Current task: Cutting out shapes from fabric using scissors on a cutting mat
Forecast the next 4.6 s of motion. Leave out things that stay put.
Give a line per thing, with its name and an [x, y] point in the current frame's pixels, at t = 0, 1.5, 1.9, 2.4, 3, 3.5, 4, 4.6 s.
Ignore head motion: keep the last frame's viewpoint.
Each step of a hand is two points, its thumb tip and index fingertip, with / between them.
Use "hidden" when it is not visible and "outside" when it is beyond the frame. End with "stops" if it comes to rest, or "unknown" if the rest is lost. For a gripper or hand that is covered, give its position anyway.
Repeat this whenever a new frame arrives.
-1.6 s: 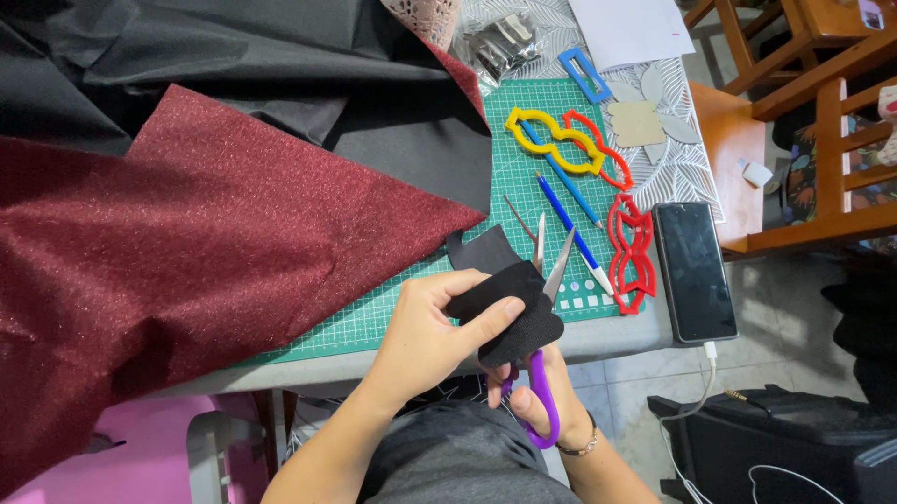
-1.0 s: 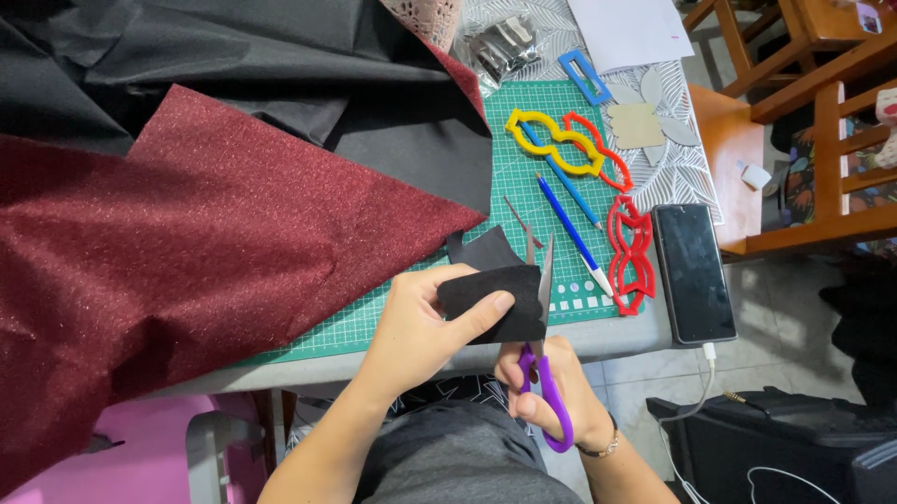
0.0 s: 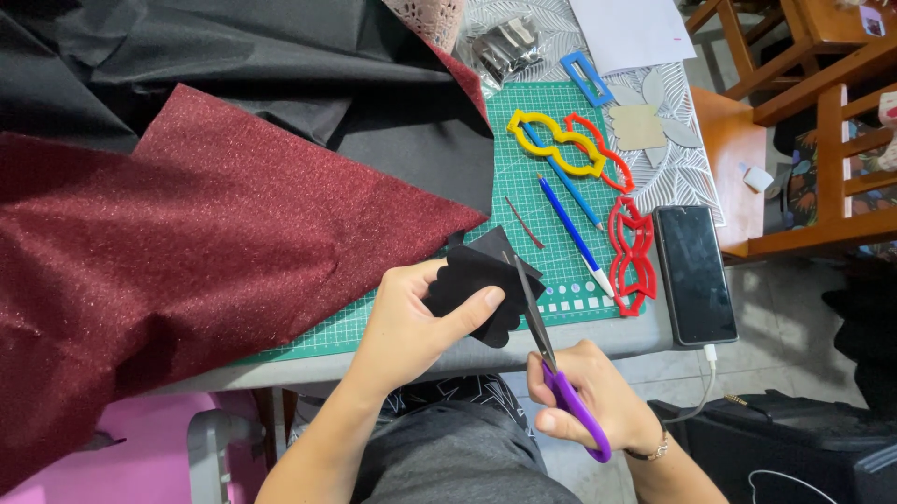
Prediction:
purple-handled scissors: [549, 361] [525, 341] [516, 338] [518, 339] [526, 345] [532, 345] [537, 353] [545, 356]
scalloped red glitter fabric piece with black back: [479, 297] [514, 319] [517, 320] [517, 320] [513, 322] [497, 317] [486, 312] [479, 294]
left hand: [497, 294]/[493, 298] [506, 291]/[504, 292] [504, 293]/[502, 297] [504, 293]/[503, 299] [502, 296]/[502, 298] [495, 291]/[495, 292] [492, 288]/[492, 285] [494, 280]/[487, 278]
right hand: [533, 420]/[558, 406] [497, 389]/[491, 377] [488, 384]/[477, 368] [494, 384]/[482, 373] [497, 388]/[491, 378] [510, 393]/[514, 390] [516, 400]/[531, 397] [522, 404]/[548, 400]

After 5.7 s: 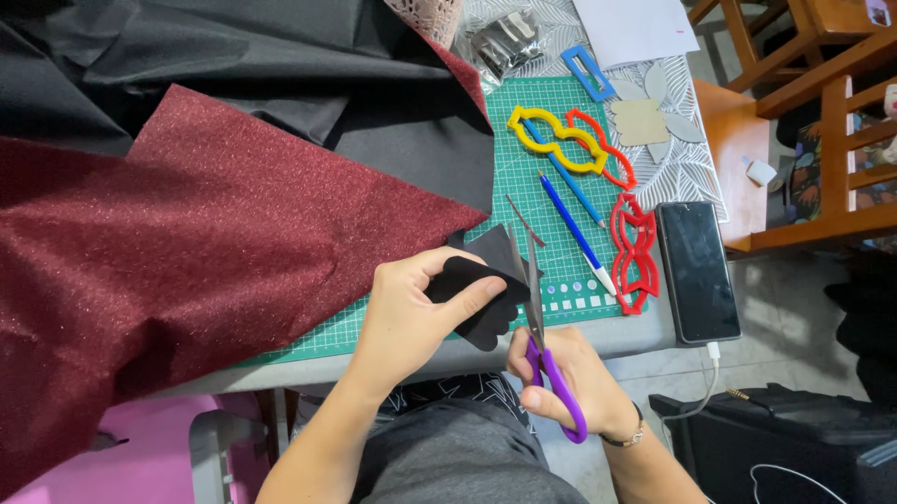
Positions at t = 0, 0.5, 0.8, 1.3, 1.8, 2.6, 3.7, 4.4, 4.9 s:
purple-handled scissors: [540, 346] [548, 347] [554, 348] [575, 289] [554, 277] stops
scalloped red glitter fabric piece with black back: [479, 300] [475, 295] [477, 294] [479, 290] [479, 351] [485, 293] [404, 257] [402, 254] [416, 264]
wavy black fabric offcut: hidden hidden hidden hidden [469, 275] hidden [473, 285] [539, 287] [674, 168]
left hand: [499, 285]/[493, 280] [501, 294]/[480, 250] [504, 295]/[483, 238] [485, 330]/[489, 324] [447, 406]/[475, 395] [457, 302]/[458, 255] [380, 279]/[369, 242] [377, 283]/[364, 247] [389, 286]/[377, 249]
right hand: [523, 397]/[531, 383] [536, 404]/[556, 389] [543, 404]/[569, 389] [546, 335]/[570, 295] [546, 337]/[534, 276] [516, 311]/[561, 246] [471, 309]/[493, 303] [542, 294]/[551, 294] [682, 172]/[684, 169]

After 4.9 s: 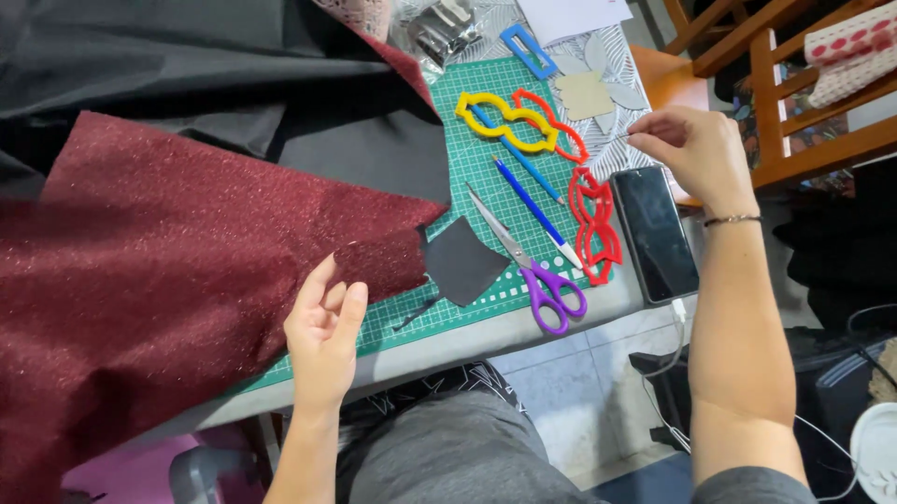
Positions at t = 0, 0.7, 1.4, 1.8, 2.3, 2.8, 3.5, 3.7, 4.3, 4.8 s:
purple-handled scissors: [526, 262] [526, 262] [526, 262] [526, 262] [526, 262] [526, 262] [526, 262] [528, 265] [535, 258] [555, 218]
scalloped red glitter fabric piece with black back: [381, 266] [429, 266] [513, 118] [494, 125] stops
black fabric piece with a tab: [462, 262] [462, 262] [462, 262] [462, 262] [462, 262] [462, 262] [458, 247] [464, 241] [466, 241] [463, 266]
thin dark red fabric strip: hidden hidden hidden hidden [477, 198] [574, 117] [622, 150] stops
left hand: [357, 292]/[340, 256] [405, 282]/[393, 238] [431, 275]/[425, 236] [441, 276]/[438, 242] [435, 283]/[434, 252] [433, 288]/[431, 254] [447, 270]/[429, 223] [454, 264]/[433, 201] [452, 241]/[446, 229] [463, 250]/[461, 246]
right hand: [629, 139]/[631, 137] [526, 226]/[519, 174] [537, 114]/[543, 64] [479, 189]/[486, 179] [465, 181]/[482, 181] [605, 84]/[599, 97] [601, 238]/[607, 222] [549, 301]/[551, 276] [560, 303]/[552, 247] [506, 258]/[526, 252]

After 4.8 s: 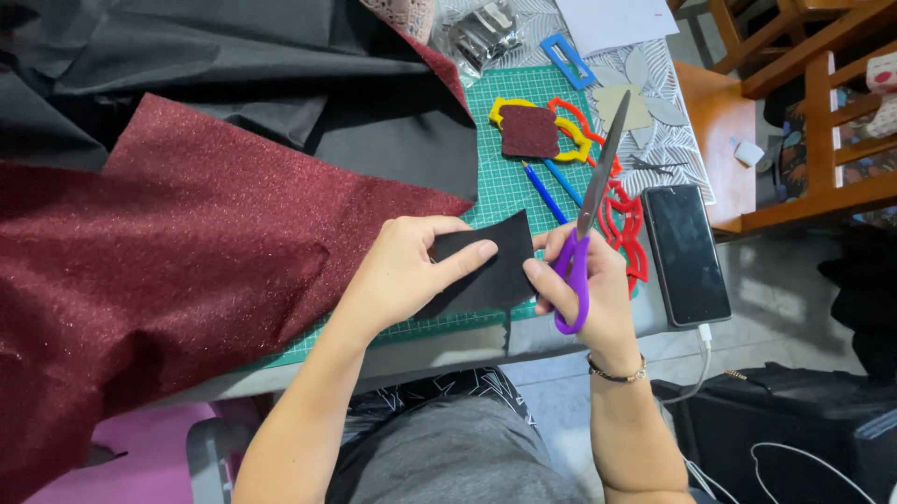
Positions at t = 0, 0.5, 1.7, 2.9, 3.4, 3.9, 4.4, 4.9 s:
purple-handled scissors: [583, 227] [582, 236] [520, 355] [512, 340] [514, 342] stops
black fabric piece with a tab: [486, 266] [492, 278] [457, 232] [474, 254] [475, 255] [474, 255] [471, 250] [483, 265]
left hand: [487, 251]/[486, 248] [446, 224]/[470, 203] [474, 256]/[468, 229] [489, 281]/[482, 294] [489, 283]/[485, 294] [492, 284]/[487, 292] [489, 274]/[483, 270] [494, 275]/[490, 273]
right hand: [530, 264]/[550, 259] [528, 274]/[552, 267] [509, 409]/[499, 378] [487, 393]/[496, 371] [489, 388]/[502, 376] [491, 388]/[508, 381] [488, 383]/[507, 382] [491, 382]/[501, 372]

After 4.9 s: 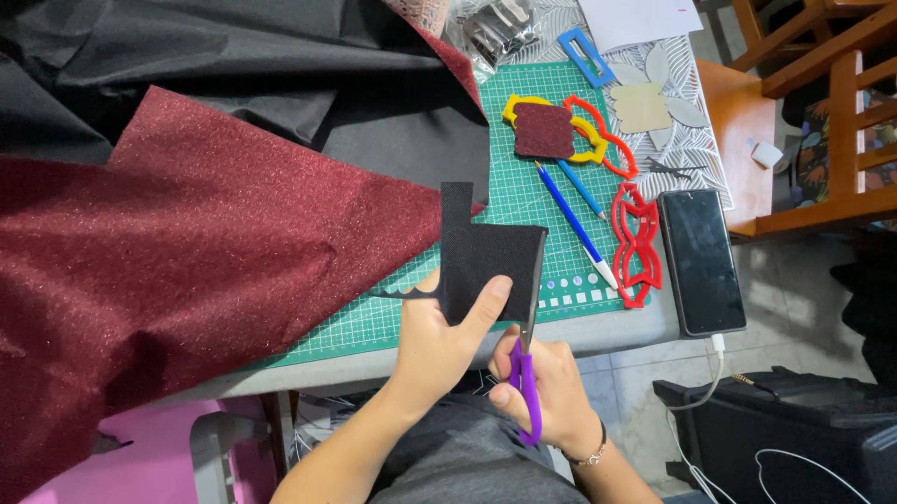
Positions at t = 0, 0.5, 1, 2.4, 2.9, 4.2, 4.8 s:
purple-handled scissors: [526, 347] [528, 347] [528, 347] [540, 332] [543, 334] [547, 354] [546, 352]
left hand: [502, 282]/[497, 279] [504, 289]/[494, 305] [504, 290]/[492, 309] [518, 298]/[496, 325] [521, 300]/[505, 328] [496, 295]/[475, 305] [494, 292]/[488, 295]
right hand: [497, 393]/[506, 380] [497, 389]/[511, 380] [494, 385]/[512, 383] [517, 390]/[499, 384] [521, 395]/[511, 371] [523, 408]/[532, 391] [529, 412]/[536, 391]

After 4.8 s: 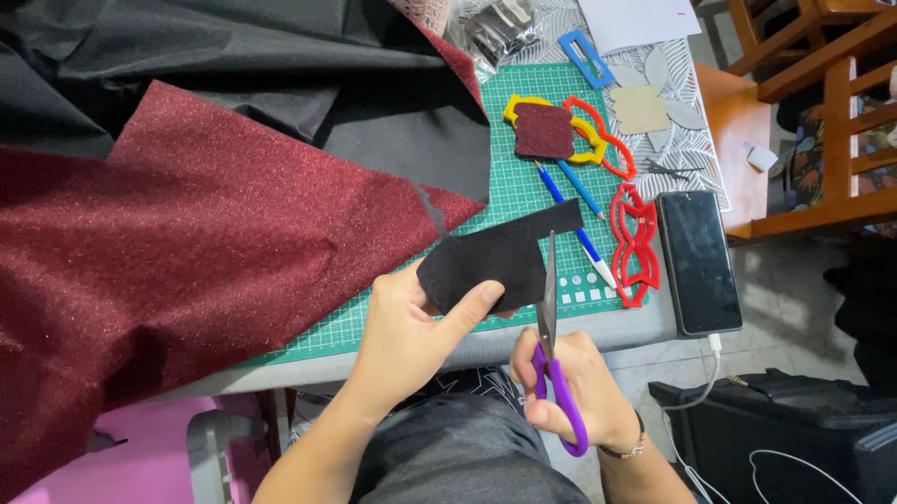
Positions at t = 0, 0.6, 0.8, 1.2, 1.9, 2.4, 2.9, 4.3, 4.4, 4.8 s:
purple-handled scissors: [547, 350] [548, 347] [550, 347] [556, 350] [570, 354] [566, 354] [563, 347] [530, 337] stops
black fabric piece with a tab: [486, 269] [487, 271] [486, 271] [489, 273] [491, 276] [485, 278] [489, 281] [492, 292] stops
left hand: [496, 289]/[489, 293] [493, 291]/[485, 292] [491, 291]/[483, 285] [490, 291]/[489, 280] [491, 294]/[481, 302] [491, 303]/[474, 307] [507, 294]/[471, 308] [515, 303]/[498, 319] stops
right hand: [530, 409]/[536, 389] [538, 414]/[538, 385] [539, 416]/[544, 390] [553, 421]/[563, 391] [567, 425]/[583, 393] [563, 423]/[584, 391] [565, 422]/[572, 389] [511, 407]/[493, 374] [514, 409]/[495, 377] [517, 410]/[502, 380]

